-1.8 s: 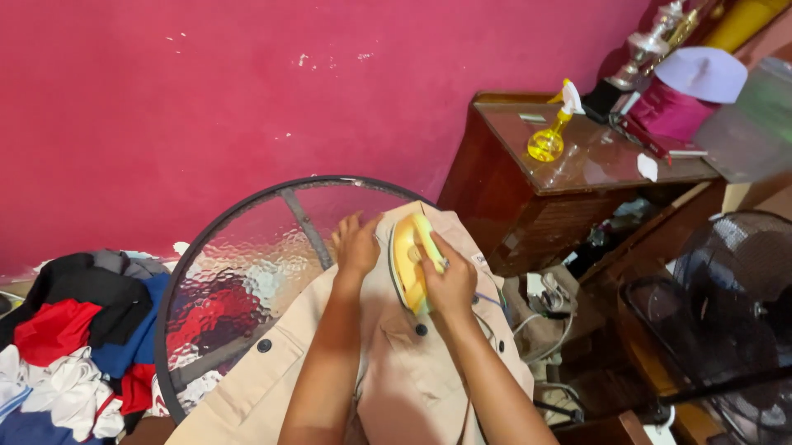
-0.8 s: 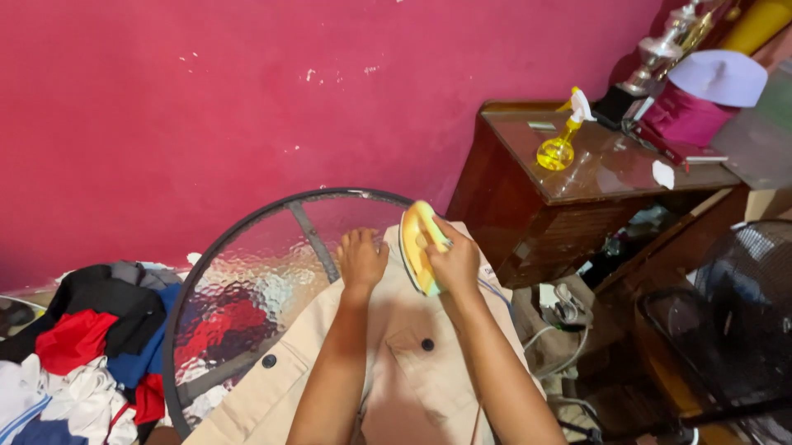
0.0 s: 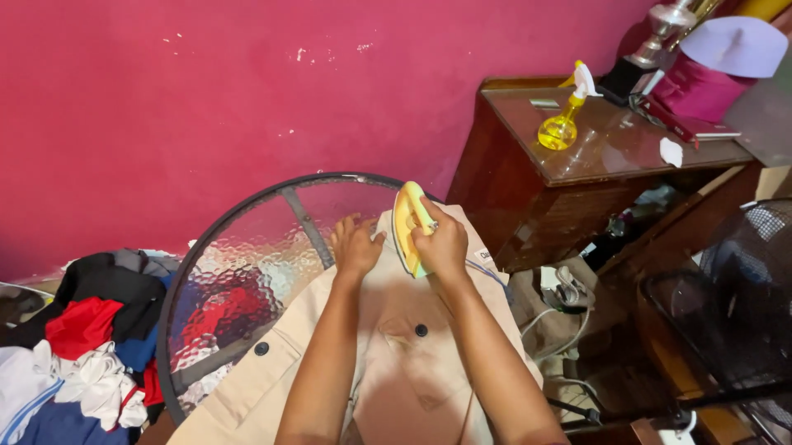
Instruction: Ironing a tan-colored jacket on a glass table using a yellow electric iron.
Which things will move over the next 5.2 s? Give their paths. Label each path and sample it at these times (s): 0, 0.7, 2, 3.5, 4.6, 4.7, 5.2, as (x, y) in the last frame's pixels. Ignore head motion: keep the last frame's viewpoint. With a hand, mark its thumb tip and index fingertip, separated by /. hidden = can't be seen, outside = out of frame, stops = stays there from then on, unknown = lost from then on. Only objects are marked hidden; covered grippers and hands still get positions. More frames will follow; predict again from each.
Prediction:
yellow electric iron: (412, 227) (457, 237) (507, 264) (438, 221) (484, 221) (473, 236) (464, 219)
left hand: (384, 234)/(375, 222) (383, 237)/(388, 212) (460, 265)/(455, 247) (450, 258)/(411, 219) (447, 256)/(431, 229) stops
right hand: (416, 235)/(422, 200) (466, 236)/(477, 209) (516, 254)/(518, 223) (446, 229)/(460, 201) (493, 215)/(499, 190) (486, 227)/(490, 202) (472, 229)/(484, 194)

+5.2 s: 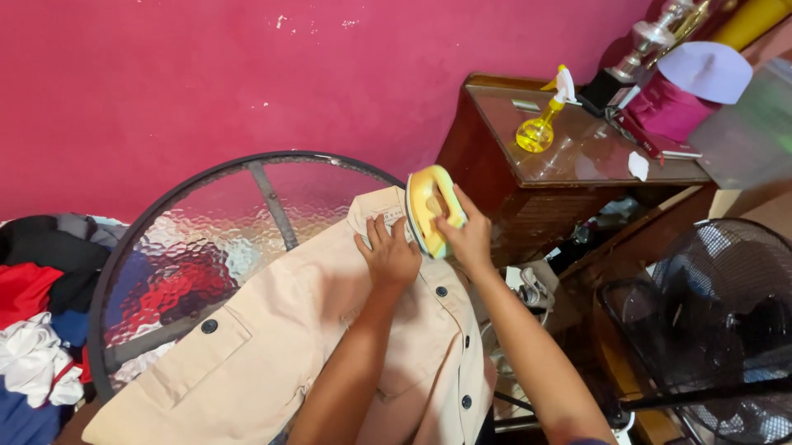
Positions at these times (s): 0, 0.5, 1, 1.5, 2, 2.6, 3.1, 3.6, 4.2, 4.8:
yellow electric iron: (432, 210) (427, 199) (432, 213) (432, 220) (438, 224) (443, 226) (442, 206) (349, 244) (340, 222) (329, 232)
left hand: (412, 245)/(401, 220) (411, 246)/(397, 221) (410, 247)/(401, 228) (412, 247)/(405, 232) (412, 247)/(406, 232) (411, 247)/(407, 232) (335, 300)/(322, 268) (284, 297)/(267, 266) (277, 253)/(261, 232) (246, 240)/(215, 218)
right hand: (439, 221)/(455, 187) (435, 210)/(451, 177) (436, 225)/(450, 193) (438, 230)/(446, 194) (444, 234)/(456, 201) (449, 236)/(463, 202) (445, 203)/(459, 176) (368, 248)/(368, 217) (354, 222)/(360, 195) (351, 232)/(347, 197)

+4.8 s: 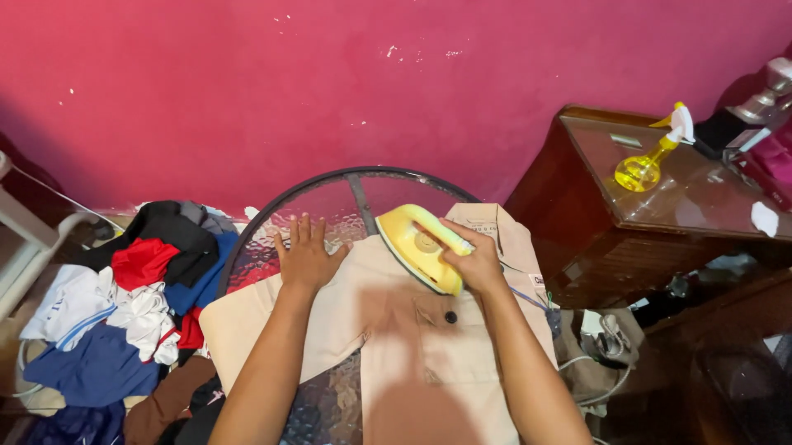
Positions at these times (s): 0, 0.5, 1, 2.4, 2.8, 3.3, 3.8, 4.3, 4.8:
left hand: (347, 245)/(321, 221) (339, 243)/(315, 217) (402, 285)/(393, 247) (383, 268)/(386, 243) (381, 271)/(381, 242) stops
right hand: (443, 250)/(444, 216) (450, 245)/(452, 216) (440, 242)/(450, 216) (414, 255)/(433, 222) (421, 259)/(432, 218) (433, 254)/(437, 217) (416, 258)/(437, 224) (425, 252)/(436, 216) (399, 269)/(419, 234)

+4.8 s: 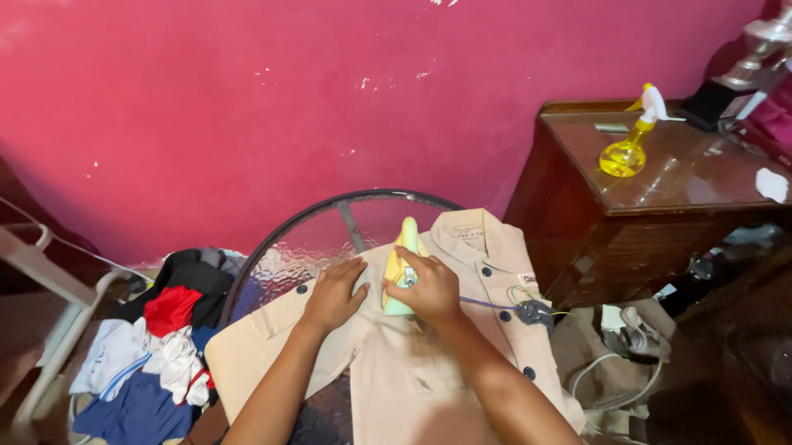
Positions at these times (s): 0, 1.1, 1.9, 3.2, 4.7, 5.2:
yellow electric iron: (403, 265) (413, 246) (405, 267) (396, 289) (398, 286) (419, 286)
left hand: (366, 285)/(366, 263) (354, 278)/(347, 260) (328, 285)/(306, 278) (314, 276)/(298, 269) stops
right hand: (384, 282)/(399, 247) (422, 259)/(427, 220) (430, 264)/(426, 244) (422, 282)/(416, 263) (418, 280)/(420, 264) (437, 280)/(438, 264)

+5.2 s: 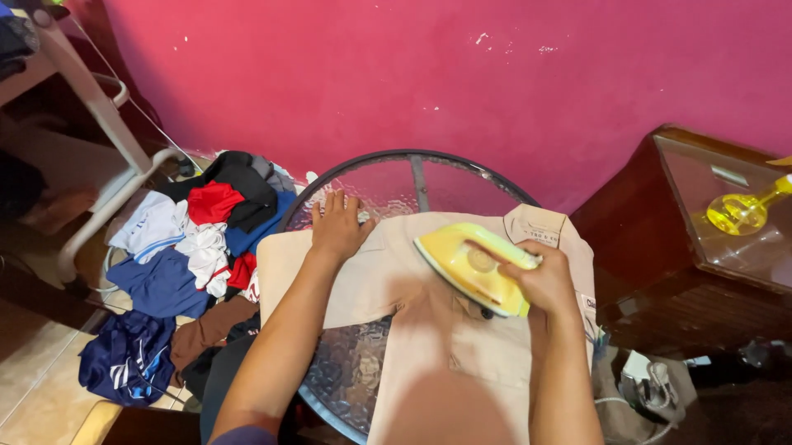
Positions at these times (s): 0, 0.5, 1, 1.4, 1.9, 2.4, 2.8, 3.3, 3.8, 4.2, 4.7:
yellow electric iron: (475, 267) (470, 247) (442, 237) (468, 245) (453, 244) (443, 243) (468, 252) (453, 245) (467, 246) (430, 253) (427, 262)
left hand: (375, 219)/(359, 209) (376, 225)/(360, 209) (374, 221)/(361, 204) (374, 221)/(359, 206) (373, 221)/(360, 206) (372, 221)/(360, 206) (373, 222)/(360, 205) (375, 227)/(360, 212) (375, 228)/(368, 214) (377, 224)/(375, 206) (398, 212)/(392, 204)
right hand: (497, 268)/(504, 253) (496, 250)/(510, 226) (470, 248)/(483, 230) (493, 253)/(508, 238) (479, 252)/(490, 239) (470, 252)/(479, 236) (500, 251)/(508, 229) (482, 240)/(497, 218) (495, 241)/(504, 230) (465, 253)/(467, 233) (455, 247)/(464, 217)

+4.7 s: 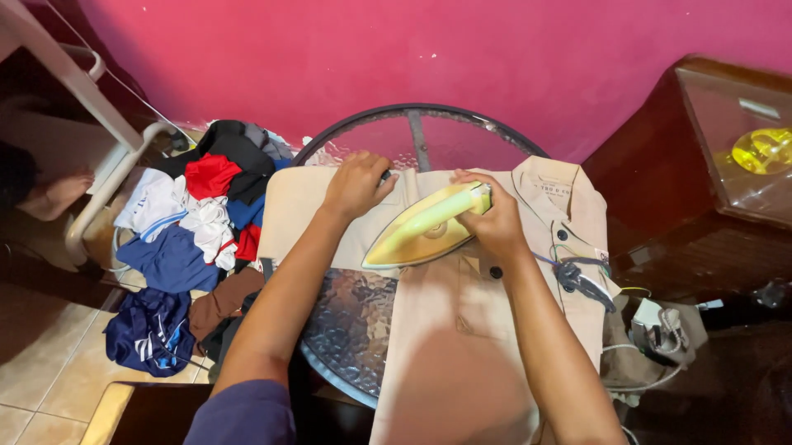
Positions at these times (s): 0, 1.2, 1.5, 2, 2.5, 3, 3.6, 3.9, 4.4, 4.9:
yellow electric iron: (426, 229) (449, 212) (399, 247) (393, 244) (393, 242) (389, 225) (388, 216) (381, 210) stops
left hand: (393, 177)/(387, 170) (366, 185)/(350, 172) (357, 209)/(316, 182) (357, 172)/(306, 147) (328, 143)/(297, 162) (325, 155)/(295, 166) (311, 148)/(288, 170) (310, 149)/(288, 172) stops
right hand: (455, 211)/(463, 178) (472, 199)/(487, 170) (429, 228)/(438, 189) (428, 236)/(438, 192) (433, 241)/(438, 196) (417, 252)/(439, 204) (409, 257)/(430, 212) (400, 257)/(412, 205) (406, 261)/(415, 210) (397, 260)/(408, 209)

